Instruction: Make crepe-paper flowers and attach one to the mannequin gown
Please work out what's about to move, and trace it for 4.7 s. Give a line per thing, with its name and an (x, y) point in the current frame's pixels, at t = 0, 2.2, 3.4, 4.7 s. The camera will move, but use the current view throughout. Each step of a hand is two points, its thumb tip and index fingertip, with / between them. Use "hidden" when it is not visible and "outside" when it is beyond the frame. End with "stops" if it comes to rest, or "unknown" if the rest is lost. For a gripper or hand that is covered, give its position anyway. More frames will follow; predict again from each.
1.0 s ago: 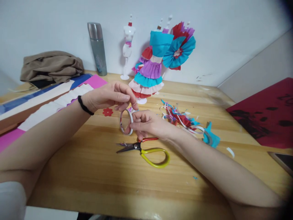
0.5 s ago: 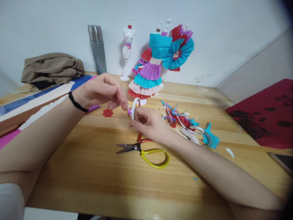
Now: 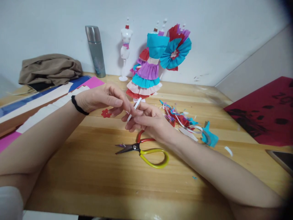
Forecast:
white double-sided tape roll: (134, 112) (146, 102) (156, 93) (151, 94)
left hand: (126, 103)/(128, 112) (131, 120)/(135, 115) (138, 99)/(141, 99) (136, 104)/(136, 106)
right hand: (132, 120)/(131, 114) (150, 92)/(152, 99) (164, 81)/(171, 88) (162, 88)/(165, 94)

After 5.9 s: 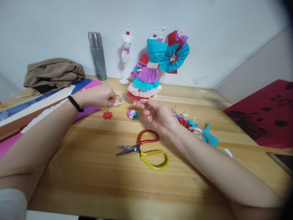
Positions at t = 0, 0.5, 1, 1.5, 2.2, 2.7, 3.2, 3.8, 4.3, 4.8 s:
white double-sided tape roll: (118, 100) (119, 103) (119, 104) (119, 105) (118, 105) stops
left hand: (112, 105)/(107, 105) (112, 109)/(111, 111) (112, 110)/(114, 113) (112, 110)/(113, 113) (111, 111)/(114, 111) (113, 110)/(117, 106) (135, 114)/(132, 119) (135, 105)/(127, 108) (129, 102)/(125, 106) (131, 113)/(128, 116)
right hand: (145, 102)/(142, 100) (143, 104)/(142, 103) (142, 105)/(141, 104) (140, 106)/(140, 106) (136, 109)/(136, 109) (136, 110)/(136, 108) (144, 102)/(144, 100) (144, 100)/(145, 100) (134, 119)/(131, 121) (127, 142)/(119, 150)

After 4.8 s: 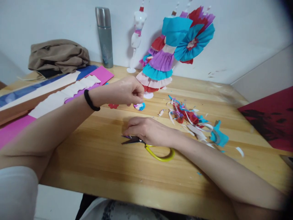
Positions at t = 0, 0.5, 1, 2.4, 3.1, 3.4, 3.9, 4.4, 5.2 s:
left hand: (139, 102)/(136, 105) (139, 107)/(132, 108) (138, 110)/(131, 113) (144, 109)/(137, 113) (144, 100)/(140, 106) (144, 91)/(141, 95) (150, 101)/(147, 105) (148, 98)/(146, 103) (143, 98)/(144, 101)
right hand: (133, 132)/(124, 139) (132, 133)/(131, 140) (138, 133)/(136, 139) (150, 95)/(152, 95) (154, 88)/(156, 91) (152, 91)/(154, 94) (154, 94)/(151, 96) (153, 95)/(150, 97) (153, 94)/(151, 94)

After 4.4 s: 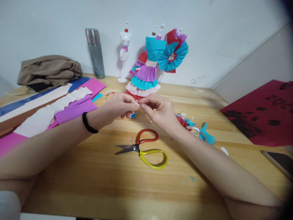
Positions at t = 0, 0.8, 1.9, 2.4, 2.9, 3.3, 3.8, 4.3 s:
left hand: (137, 108)/(135, 113) (132, 108)/(133, 110) (138, 109)/(135, 115) (129, 91)/(121, 101) (129, 110)/(128, 114) (130, 109)/(131, 111) (128, 110)/(130, 113) (129, 113)/(135, 107)
right hand: (141, 105)/(138, 107) (140, 104)/(140, 104) (142, 105)/(144, 108) (140, 104)/(141, 105) (138, 108)/(137, 106) (136, 109)/(136, 106) (135, 111)/(134, 108) (136, 111)/(133, 108)

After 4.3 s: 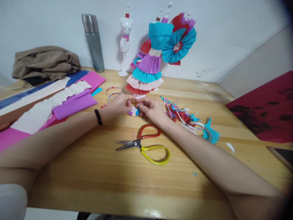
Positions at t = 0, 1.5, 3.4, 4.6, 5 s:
small multicolored pleated paper flower: (134, 111) (132, 112) (131, 117) (130, 120) (129, 120)
left hand: (129, 108)/(136, 102) (129, 101)/(132, 100) unknown
right hand: (138, 106)/(134, 103) (138, 107)/(136, 106) (135, 113)/(131, 104) (134, 115)/(130, 105) (134, 108)/(133, 103)

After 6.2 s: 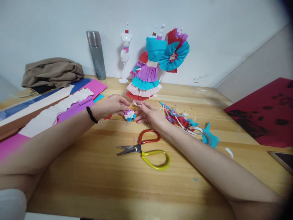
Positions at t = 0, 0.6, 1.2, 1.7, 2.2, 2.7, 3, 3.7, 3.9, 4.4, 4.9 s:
small multicolored pleated paper flower: (130, 116) (128, 118) (128, 120) (128, 122) (128, 125) (129, 119) (128, 119) (130, 117) (130, 117) (130, 120) (130, 120)
left hand: (129, 109)/(130, 107) (128, 114)/(132, 110) (130, 112)/(132, 112) (128, 117)/(130, 115) (128, 121)/(132, 119) (129, 115)/(132, 110) (130, 114)/(134, 110) (131, 113)/(133, 108) (131, 113)/(132, 107) (125, 107)/(128, 105) (104, 114)/(104, 112)
right hand: (139, 104)/(136, 103) (138, 105)/(137, 103) (136, 104)/(135, 106) (135, 106)/(133, 106) (133, 108)/(132, 110) (137, 107)/(135, 106) (137, 107)/(135, 106) (136, 105)/(136, 107) (136, 106)/(136, 112) (138, 106)/(137, 112) (140, 103)/(138, 111)

